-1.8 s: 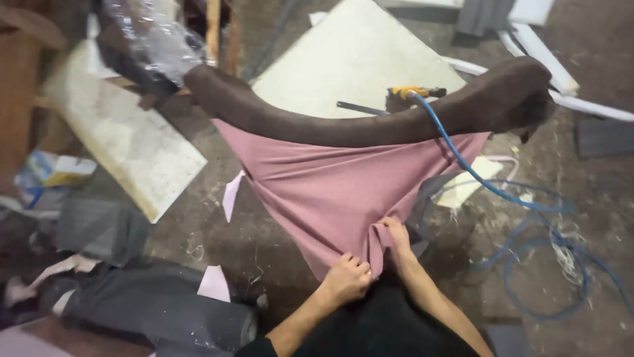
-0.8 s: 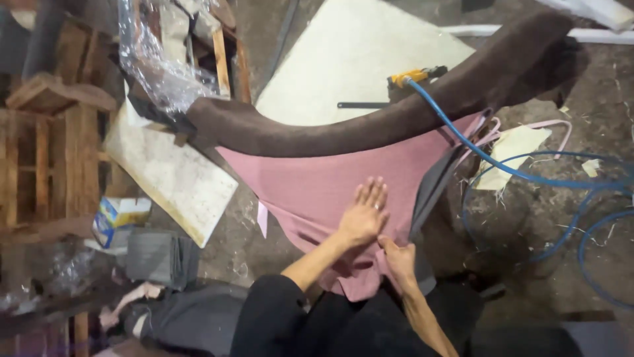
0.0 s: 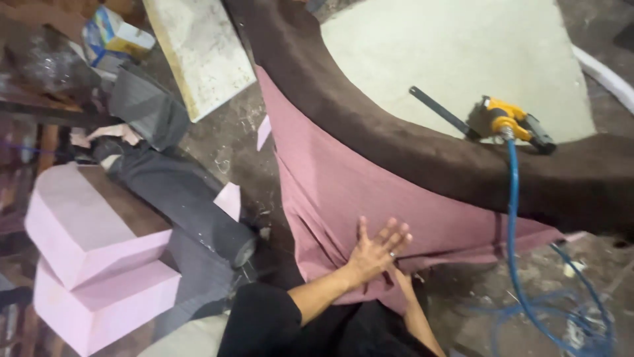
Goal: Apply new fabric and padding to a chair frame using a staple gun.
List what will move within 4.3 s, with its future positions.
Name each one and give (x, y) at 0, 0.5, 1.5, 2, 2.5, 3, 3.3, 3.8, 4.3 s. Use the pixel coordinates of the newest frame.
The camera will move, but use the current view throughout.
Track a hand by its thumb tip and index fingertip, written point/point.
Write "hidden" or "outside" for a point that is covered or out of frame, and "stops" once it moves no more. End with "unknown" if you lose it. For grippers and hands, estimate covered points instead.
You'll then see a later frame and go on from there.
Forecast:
pink upholstery fabric: (357, 203) (355, 205) (356, 201) (360, 200) (358, 189) (361, 192) (363, 185) (386, 219) (397, 216)
yellow pneumatic staple gun: (509, 121) (501, 118) (531, 304) (382, 256) (370, 248) (452, 258) (513, 213) (499, 220) (489, 227)
left hand: (394, 256)/(409, 236) (387, 250)/(404, 234) (391, 245)/(402, 229) (385, 258)/(393, 232) (379, 246)/(390, 226) (391, 258)/(401, 229) (394, 249)/(403, 227) (526, 219)/(551, 217) (542, 232)/(558, 234)
right hand: (380, 276)/(381, 264) (467, 167)/(485, 156) outside/(515, 332) (387, 293)/(399, 283) (380, 285)/(389, 272) (456, 293)/(460, 291) (517, 247)/(525, 243) (511, 230)/(518, 233) (529, 242)/(537, 246)

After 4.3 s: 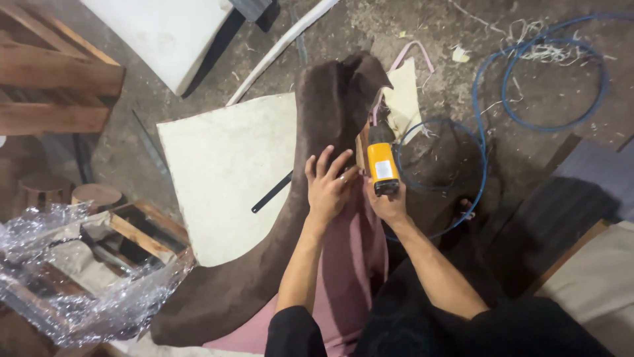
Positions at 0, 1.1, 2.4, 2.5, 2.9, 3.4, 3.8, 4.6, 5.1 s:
pink upholstery fabric: (339, 273) (311, 278) (353, 263) (352, 275) (360, 269) (335, 290) (311, 289) (317, 283) (334, 283)
yellow pneumatic staple gun: (382, 165) (387, 156) (399, 153) (403, 157) (387, 162) (379, 172) (389, 160) (377, 165) (407, 177)
left hand: (353, 177)/(356, 167) (356, 160)/(318, 147) (360, 157)/(320, 144) (363, 153)/(319, 142) (352, 163)/(337, 146) (325, 230)/(315, 217) (358, 209)/(336, 191) (366, 188)/(324, 179) (367, 194)/(326, 182)
right hand: (368, 179)/(373, 173) (379, 171)/(382, 160) (402, 170)/(398, 156) (403, 174)/(401, 168) (379, 181)/(376, 173) (369, 184)/(371, 173) (378, 171)/(381, 165) (364, 175)/(366, 171) (408, 189)/(399, 175)

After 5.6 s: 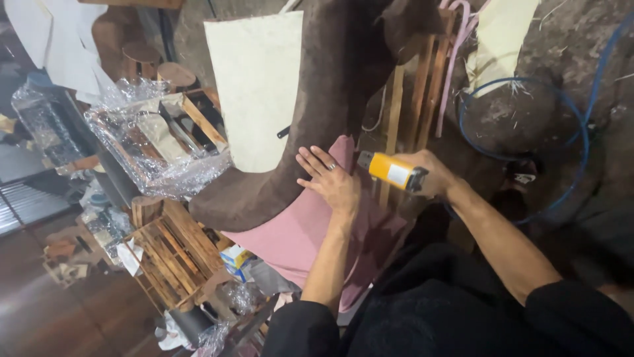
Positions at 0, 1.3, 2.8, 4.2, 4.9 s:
pink upholstery fabric: (307, 233) (261, 262) (312, 230) (305, 230) (282, 256)
yellow pneumatic staple gun: (392, 172) (421, 147) (401, 144) (378, 238) (323, 211)
left hand: (356, 166)/(312, 148) (301, 211)/(295, 200) (393, 199)/(381, 187) (398, 270)/(397, 265) (355, 293)/(368, 284)
right hand: (395, 181)/(385, 166) (401, 163)/(408, 147) (391, 157)/(394, 160) (380, 245)/(369, 232) (323, 247)/(313, 224)

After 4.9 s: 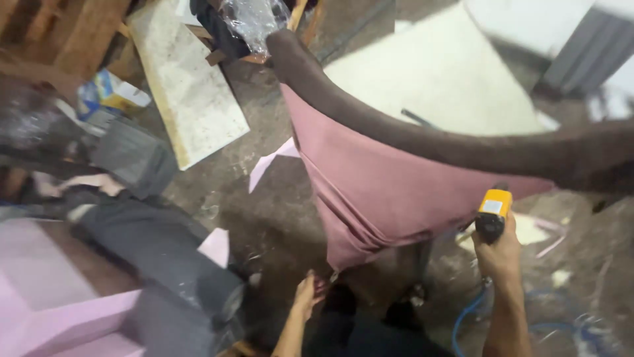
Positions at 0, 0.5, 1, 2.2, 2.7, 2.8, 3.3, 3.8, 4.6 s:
pink upholstery fabric: (381, 188) (354, 184) (310, 178) (328, 170) (309, 153) (301, 152) (287, 132) (329, 130) (323, 133)
yellow pneumatic staple gun: (493, 211) (480, 170) (477, 175) stops
left hand: (317, 269)/(324, 273) (345, 235)/(366, 242) (308, 272)/(316, 273) (339, 201)/(350, 206) (317, 204)/(326, 209) (322, 198)/(333, 210) (297, 212)/(305, 223) (335, 232)/(337, 230) (327, 198)/(334, 215)
right hand: (476, 231)/(492, 211) (444, 176)/(477, 155) (323, 233)/(336, 203) (373, 190)/(378, 182) (389, 176)/(391, 166) (369, 172)/(371, 160) (303, 208)/(303, 186) (307, 195)/(303, 179) (362, 168)/(372, 144)

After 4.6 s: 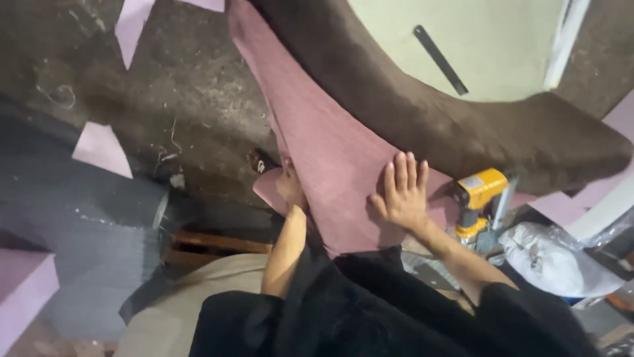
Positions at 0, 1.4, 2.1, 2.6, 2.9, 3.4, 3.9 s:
pink upholstery fabric: (332, 164) (322, 138) (317, 126) (305, 145) (297, 153) (300, 167) (345, 142)
yellow pneumatic staple gun: (480, 198) (349, 166) (268, 159) (308, 197) (311, 217) (425, 231) (474, 130)
left hand: (288, 159)/(293, 172) (305, 148)/(319, 144) (319, 128)/(335, 124) (307, 147)/(326, 146) (297, 157)/(318, 155) (279, 179)/(293, 174) (296, 209)/(300, 200)
right hand: (370, 192)/(389, 161) (330, 201)/(345, 196) (265, 183)/(281, 172) (295, 227)/(312, 216) (292, 250)/(311, 239) (389, 247)/(404, 243) (455, 168)/(490, 147)

